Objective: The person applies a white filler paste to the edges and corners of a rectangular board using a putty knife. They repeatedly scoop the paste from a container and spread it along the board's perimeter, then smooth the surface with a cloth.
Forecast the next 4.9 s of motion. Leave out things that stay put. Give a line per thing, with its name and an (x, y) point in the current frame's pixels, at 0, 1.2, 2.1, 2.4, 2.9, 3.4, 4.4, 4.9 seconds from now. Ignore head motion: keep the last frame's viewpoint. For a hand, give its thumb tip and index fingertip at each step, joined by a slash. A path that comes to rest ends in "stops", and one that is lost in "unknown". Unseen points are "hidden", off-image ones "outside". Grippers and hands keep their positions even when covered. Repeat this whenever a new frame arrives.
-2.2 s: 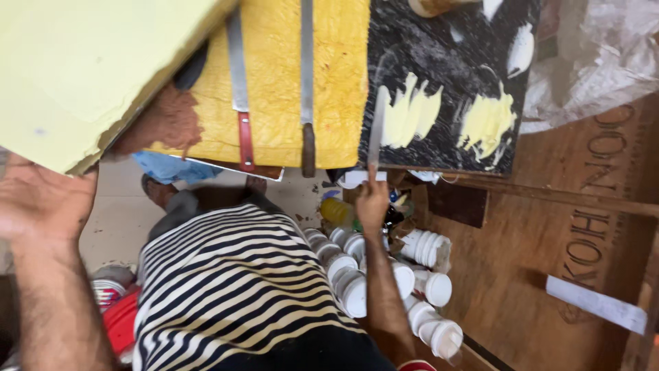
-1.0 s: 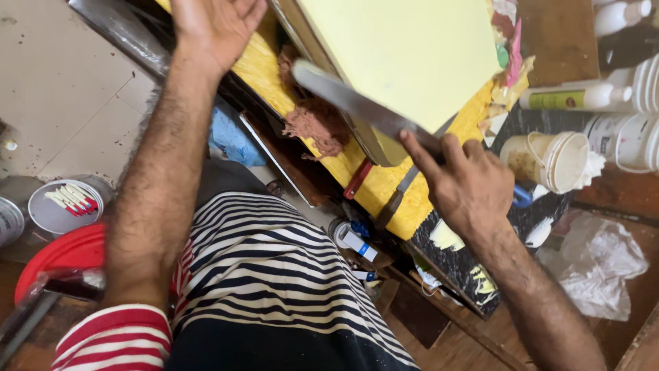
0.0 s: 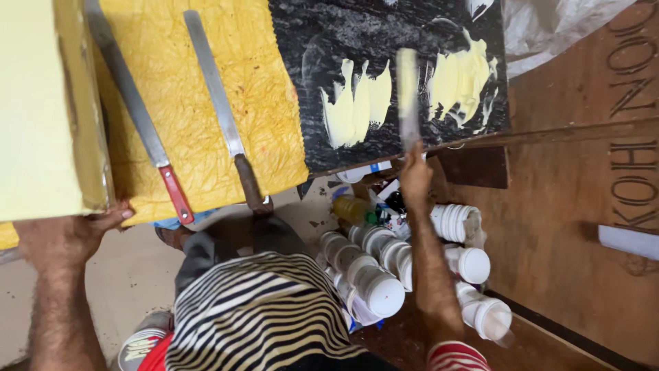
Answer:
pale yellow frosted rectangular cake on board: (41, 108) outside outside outside outside outside outside outside
blue-handled palette knife: (410, 118) (380, 132) (5, 203) (21, 204) (210, 203) (393, 109) (369, 145) (369, 145)
long red-handled knife: (139, 118) (139, 118) (139, 118) (139, 118) (139, 118) (139, 118) (139, 118) (42, 118)
left hand: (128, 217)/(66, 184) (111, 238)/(69, 196) outside outside outside outside (55, 198)/(38, 190) (61, 183)/(43, 171)
right hand: (403, 152)/(413, 135) (377, 173)/(377, 162) (69, 202)/(11, 217) (66, 194)/(14, 219) (260, 201)/(222, 201) (392, 159)/(397, 139) (147, 203)/(138, 166) (142, 190)/(140, 165)

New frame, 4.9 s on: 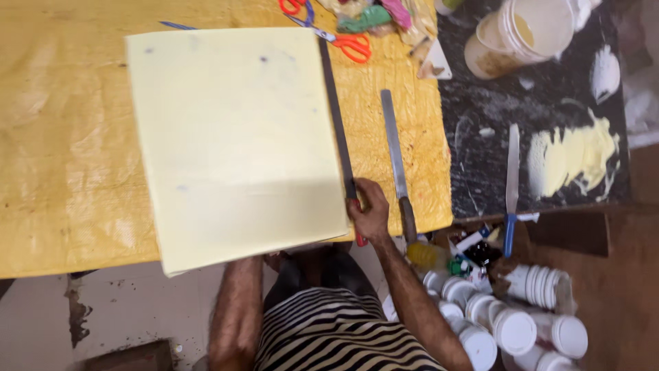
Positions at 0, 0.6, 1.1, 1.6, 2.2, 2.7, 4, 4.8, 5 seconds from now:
pale yellow frosted rectangular cake on board: (239, 144) (210, 138) (221, 159) (238, 152) stops
long red-handled knife: (340, 134) (383, 132) (413, 143) (401, 127) stops
reddish-brown cloth: (320, 223) (320, 223) (320, 223) (356, 190) (370, 190) (453, 195) (452, 222) (461, 181) (441, 149)
white triangular comb scraper: (437, 62) (437, 62) (437, 62) (437, 62) (467, 60) (462, 184) (469, 234) (493, 194) (521, 205)
left hand: (277, 186)/(264, 176) (277, 203)/(260, 191) (337, 207)/(323, 189) (364, 206)/(346, 181) (369, 200)/(354, 175) (464, 192)/(437, 170) (472, 215)/(455, 207) (472, 159)/(455, 155) (457, 131)/(448, 132)
right hand: (350, 199)/(356, 178) (386, 191)/(393, 181) (446, 192)/(442, 180) (448, 75)/(452, 71) (461, 79)/(473, 57) (454, 204)/(446, 199) (454, 240)/(456, 254) (473, 212)/(465, 227) (497, 221)/(482, 237)

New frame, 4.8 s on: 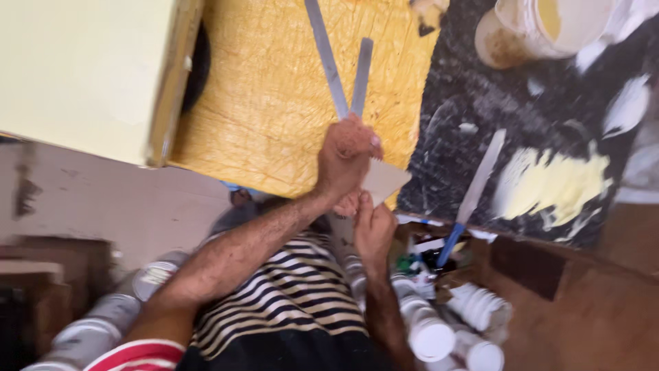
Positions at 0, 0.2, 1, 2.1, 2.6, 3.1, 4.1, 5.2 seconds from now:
pale yellow frosted rectangular cake on board: (82, 72) (82, 72) (82, 72) outside outside (109, 110) outside (6, 40)
reddish-brown cloth: (352, 155) (341, 111) (317, 124) stops
white triangular comb scraper: (383, 180) (393, 198) (236, 150) outside (118, 144) (447, 160) outside (195, 166)
black round turntable: (197, 67) (197, 67) (197, 67) (197, 67) (197, 67) (168, 46) hidden hidden
left hand: (374, 133)/(360, 125) (366, 95)/(360, 95) (126, 193)/(119, 169) outside outside (48, 216)/(37, 173) (51, 177)/(42, 128) (68, 185)/(50, 133)
right hand: (367, 197)/(359, 211) (382, 213)/(364, 226) (276, 173)/(275, 174) (171, 26)/(168, 4) (165, 184)/(159, 161) (449, 187)/(452, 179) outside (251, 205)/(242, 188)

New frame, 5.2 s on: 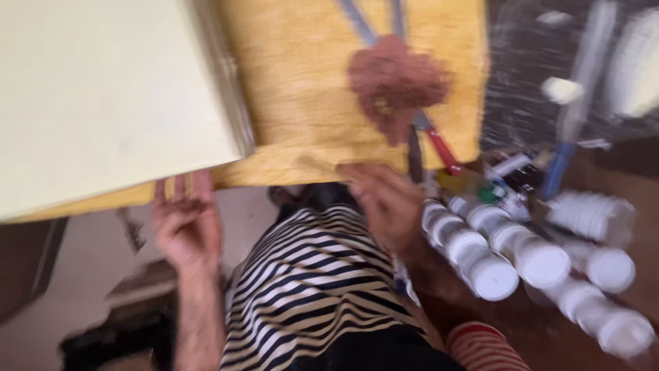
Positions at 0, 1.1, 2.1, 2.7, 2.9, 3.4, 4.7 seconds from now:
pale yellow frosted rectangular cake on board: (108, 93) (88, 74) (92, 117) (108, 134) (114, 125) (78, 114) (175, 120)
white triangular comb scraper: (317, 167) outside (240, 176) (297, 101) (291, 51) (257, 42) (521, 95)
left hand: (192, 210)/(162, 168) (158, 235)/(141, 197) (184, 220)/(152, 181) (233, 227)/(220, 187) (179, 235)/(175, 203) (204, 226)/(185, 178) (199, 220)/(173, 185)
right hand: (362, 187)/(350, 173) outside (265, 200)/(255, 182) (315, 133)/(313, 112) (307, 90)/(305, 67) (272, 82)/(269, 56) (532, 124)/(531, 109)

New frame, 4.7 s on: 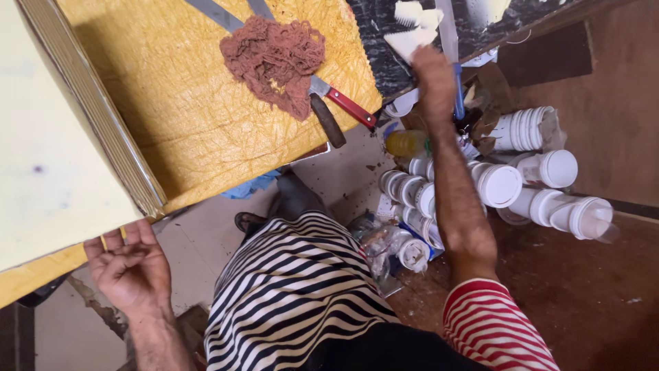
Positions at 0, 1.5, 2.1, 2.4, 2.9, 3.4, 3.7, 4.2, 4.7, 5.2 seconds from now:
blue-handled palette knife: (451, 46) (451, 46) (451, 2) (475, 20) (409, 56) (430, 44) (490, 27) (520, 11) (435, 13) (527, 7)
white triangular comb scraper: (408, 43) outside outside stops
left hand: (135, 249)/(94, 221) (240, 179)/(217, 169) (257, 188)/(212, 171) (249, 181)/(209, 162) (247, 165)/(205, 147) (241, 186)/(197, 163) (237, 190)/(190, 171) (249, 179)/(203, 162) (256, 164)/(213, 140) (249, 154)/(223, 133)
right hand: (422, 63)/(415, 50) outside (453, 75)/(467, 38) (478, 51)/(490, 26) (425, 102)/(430, 78) (424, 115)/(429, 81) (495, 87)/(497, 65) (523, 53)/(514, 46) (457, 71)/(463, 42) (519, 90)/(527, 66)

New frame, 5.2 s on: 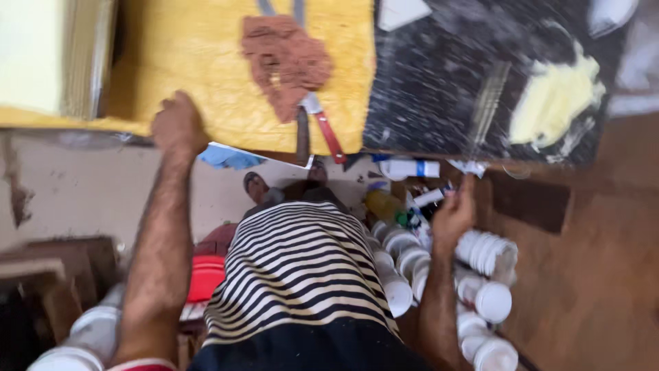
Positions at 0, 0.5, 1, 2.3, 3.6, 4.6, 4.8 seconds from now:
pale yellow frosted rectangular cake on board: (46, 57) (46, 57) outside outside outside outside outside
reddish-brown cloth: (285, 62) (285, 62) (259, 60) (230, 59) stops
black round turntable: hidden hidden hidden hidden (81, 26) (106, 26) (101, 43)
left hand: (197, 134)/(181, 105) (195, 142)/(181, 114) (134, 151)/(116, 119) (45, 163)/(27, 117) outside outside/(10, 109) outside
right hand: (454, 194)/(468, 178) (422, 146)/(439, 126) (232, 74)/(241, 44) (110, 144)/(108, 135) outside (88, 151)/(88, 127) (184, 128)/(187, 110)

